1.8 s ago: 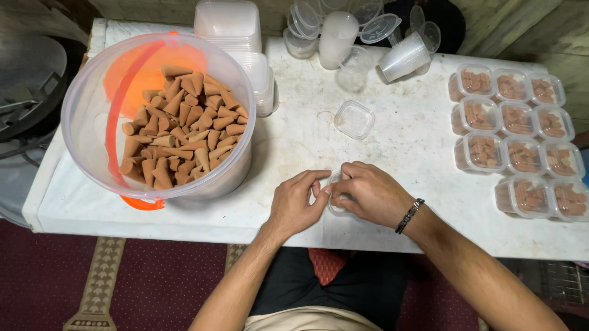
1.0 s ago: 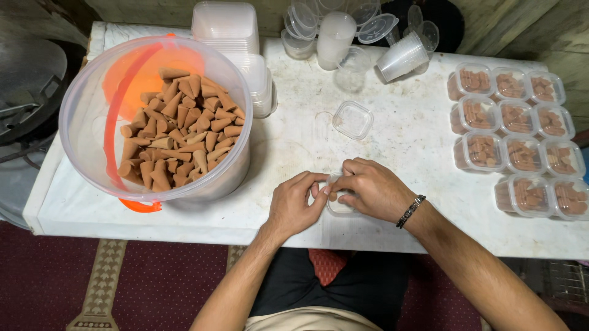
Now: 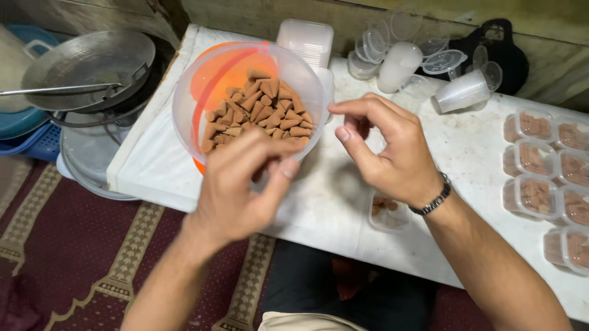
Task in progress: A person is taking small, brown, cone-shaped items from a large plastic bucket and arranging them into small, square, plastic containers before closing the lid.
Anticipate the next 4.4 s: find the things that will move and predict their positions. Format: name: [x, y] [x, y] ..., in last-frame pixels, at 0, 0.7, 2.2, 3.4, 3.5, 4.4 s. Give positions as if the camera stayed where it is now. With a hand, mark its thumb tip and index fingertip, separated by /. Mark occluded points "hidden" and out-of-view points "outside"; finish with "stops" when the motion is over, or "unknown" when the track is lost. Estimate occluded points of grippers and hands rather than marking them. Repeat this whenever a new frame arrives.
brown incense cone: hidden hidden hidden [424, 206] [420, 205] [379, 209]
left hand: [294, 160]/[299, 148] [274, 141]/[262, 134] [267, 140]/[263, 135] [416, 211]/[403, 208] [414, 209]/[403, 202] [374, 197]/[381, 188]
right hand: [341, 126]/[331, 111] [294, 93]/[279, 80] [308, 96]/[298, 75] [432, 212]/[431, 203] [429, 208]/[428, 200] [386, 214]/[391, 215]

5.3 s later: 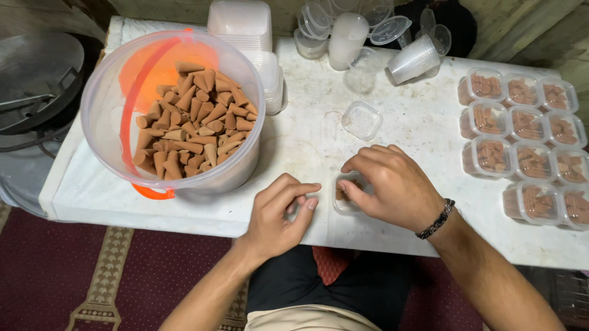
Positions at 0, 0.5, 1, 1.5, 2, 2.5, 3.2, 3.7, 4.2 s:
brown incense cone: hidden hidden [223, 95] [224, 103] [289, 163] [379, 204] [371, 196] [351, 194] [351, 194]
left hand: [314, 196]/[321, 186] [194, 121]/[199, 117] [223, 116]/[226, 113] [224, 123]/[223, 118] [289, 153]/[292, 147] [371, 201]/[378, 192] [346, 181]/[351, 148] [342, 187]/[348, 168] [342, 187]/[348, 168]
right hand: [343, 183]/[346, 175] [240, 109]/[229, 110] [232, 85]/[215, 78] [234, 89]/[216, 79] [368, 124]/[359, 114] [390, 204]/[384, 189] [380, 199]/[377, 196] [368, 201]/[369, 197] [365, 197]/[366, 194]

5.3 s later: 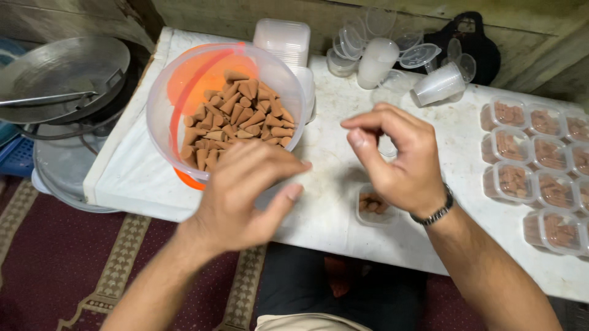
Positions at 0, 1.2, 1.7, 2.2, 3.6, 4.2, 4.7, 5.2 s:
brown incense cone: hidden hidden hidden [298, 108] [361, 214] stops
left hand: [302, 185]/[304, 170] [261, 114]/[255, 112] [252, 114]/[245, 116] [280, 114]/[287, 95] [361, 189]/[368, 183] [361, 189]/[368, 183] [361, 189]/[367, 182] [350, 182]/[358, 175]
right hand: [354, 129]/[346, 128] [263, 61]/[251, 50] [262, 85]/[255, 78] [293, 114]/[299, 105] [366, 221]/[369, 221] [365, 220]/[370, 220] [368, 218]/[369, 218] [369, 208]/[369, 209]

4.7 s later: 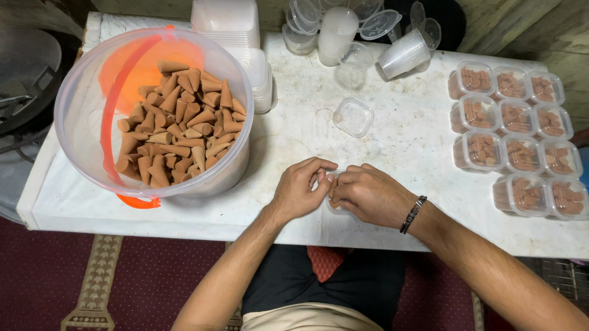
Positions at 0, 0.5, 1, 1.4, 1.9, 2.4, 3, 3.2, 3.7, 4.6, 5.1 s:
brown incense cone: hidden hidden hidden hidden hidden [206, 111] [369, 193] [371, 196] [362, 196] [346, 205] [345, 205]
left hand: [329, 176]/[335, 168] [316, 172]/[323, 164] [196, 158]/[200, 165] [211, 129]/[214, 118] [234, 123]/[228, 113] [203, 120]/[197, 115] [362, 197]/[356, 186] [362, 200]/[360, 189] [344, 175]/[347, 158] [334, 173]/[338, 163] [333, 172]/[338, 164]
right hand: [340, 206]/[341, 205] [337, 198]/[337, 198] [230, 109]/[221, 106] [172, 48]/[157, 38] [184, 42]/[175, 19] [265, 29]/[250, 9] [382, 200]/[383, 188] [385, 200]/[380, 191] [373, 197]/[371, 193] [353, 204]/[351, 200] [356, 207]/[354, 203]

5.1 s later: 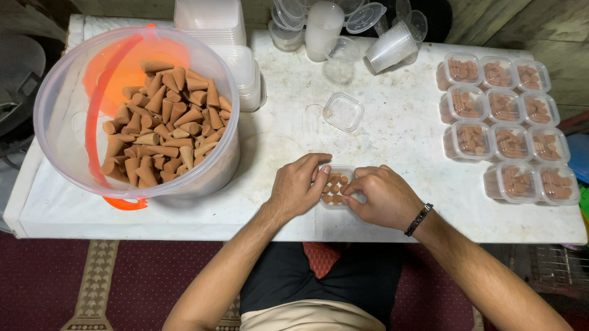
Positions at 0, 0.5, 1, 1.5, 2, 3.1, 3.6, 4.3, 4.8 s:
left hand: [325, 166]/[330, 158] [326, 167]/[330, 159] [326, 168]/[330, 159] [320, 169]/[324, 160] [217, 196]/[229, 174] [114, 105]/[127, 98] [151, 126]/[153, 111] [182, 103]/[164, 87] [178, 101]/[167, 90]
right hand: [349, 200]/[347, 197] [347, 201]/[345, 198] [349, 196]/[346, 193] [351, 192]/[347, 189] [259, 131]/[249, 134] [165, 66]/[147, 54] [171, 72]/[156, 59] [178, 71]/[161, 59] [176, 72]/[161, 58]

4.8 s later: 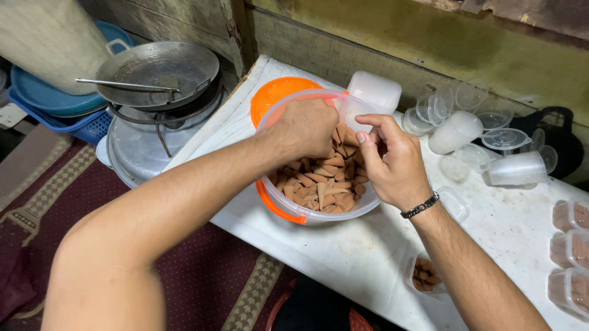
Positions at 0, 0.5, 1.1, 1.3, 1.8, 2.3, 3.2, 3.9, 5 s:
brown incense cone: hidden hidden hidden hidden hidden hidden [471, 279] [456, 284] [435, 280]
left hand: [328, 146]/[323, 134] [314, 149]/[314, 137] [341, 130]/[343, 119] [339, 132]/[338, 119] [338, 134]/[336, 122] [330, 125]/[324, 121] [467, 286]/[461, 289] [416, 250]/[422, 247] [421, 269]/[430, 254]
right hand: [364, 133]/[358, 121] [363, 135]/[356, 122] [363, 134]/[358, 121] [363, 134]/[358, 121] [363, 134]/[358, 121] [385, 129]/[381, 115] [469, 286]/[471, 276] [454, 290]/[453, 276] [438, 292]/[439, 293]

